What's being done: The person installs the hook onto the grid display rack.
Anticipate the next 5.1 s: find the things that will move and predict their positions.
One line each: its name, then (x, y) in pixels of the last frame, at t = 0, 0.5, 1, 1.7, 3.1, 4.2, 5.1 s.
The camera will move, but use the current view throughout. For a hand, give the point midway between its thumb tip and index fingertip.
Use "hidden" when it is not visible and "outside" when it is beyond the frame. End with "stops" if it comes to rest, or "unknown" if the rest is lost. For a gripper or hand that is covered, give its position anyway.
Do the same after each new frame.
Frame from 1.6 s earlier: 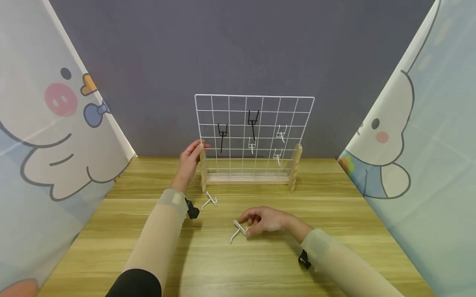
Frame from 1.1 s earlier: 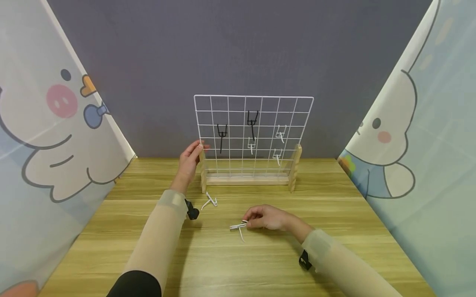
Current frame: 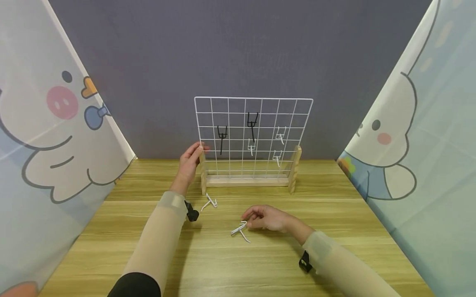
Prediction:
white metal hook: (240, 230) (240, 230) (240, 230) (239, 230) (241, 227) (255, 204) (279, 173)
right hand: (245, 227) (250, 232) (248, 238) (246, 240) (246, 236) (257, 215) (282, 181)

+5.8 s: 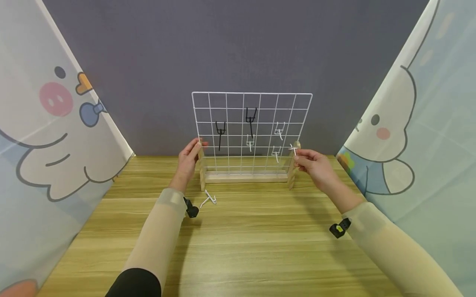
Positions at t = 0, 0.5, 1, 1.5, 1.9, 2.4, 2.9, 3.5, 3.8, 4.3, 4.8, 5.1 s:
white metal hook: (294, 148) (298, 135) (297, 129) (297, 126) (296, 128) stops
right hand: (295, 155) (300, 141) (300, 134) (299, 131) (297, 131) (297, 132) (300, 131) (305, 142) (302, 154) (277, 176) (254, 183) (239, 186)

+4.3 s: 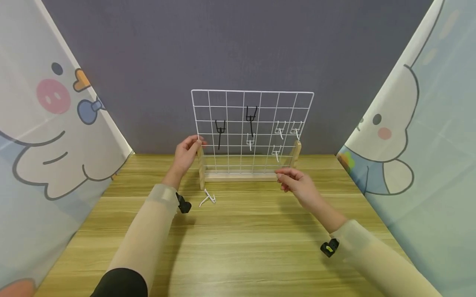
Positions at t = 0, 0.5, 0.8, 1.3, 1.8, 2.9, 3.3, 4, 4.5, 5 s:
right hand: (277, 175) (254, 183) (238, 185) (223, 190) (216, 187) (210, 200) (211, 199) stops

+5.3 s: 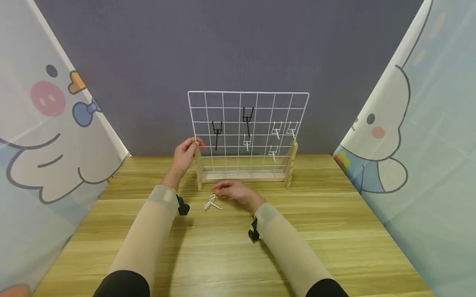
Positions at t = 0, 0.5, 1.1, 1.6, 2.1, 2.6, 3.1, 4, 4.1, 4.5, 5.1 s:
white metal hook: (211, 203) (211, 203) (211, 202) (211, 203) (213, 200) (215, 196) (222, 193) (253, 166) (256, 161) (266, 144) (281, 120)
right hand: (212, 194) (216, 206) (212, 209) (212, 209) (214, 207) (215, 204) (221, 199) (253, 173) (256, 168) (268, 150) (281, 124)

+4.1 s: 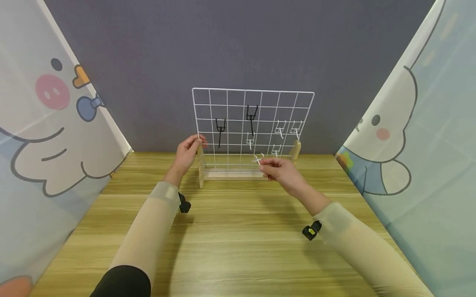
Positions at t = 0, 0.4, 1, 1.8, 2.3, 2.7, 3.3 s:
white metal hook: (259, 160) (269, 143) (285, 119) (285, 112) (284, 114) stops
right hand: (259, 167) (271, 149) (285, 124) (285, 114) (285, 115) (285, 115) (291, 116)

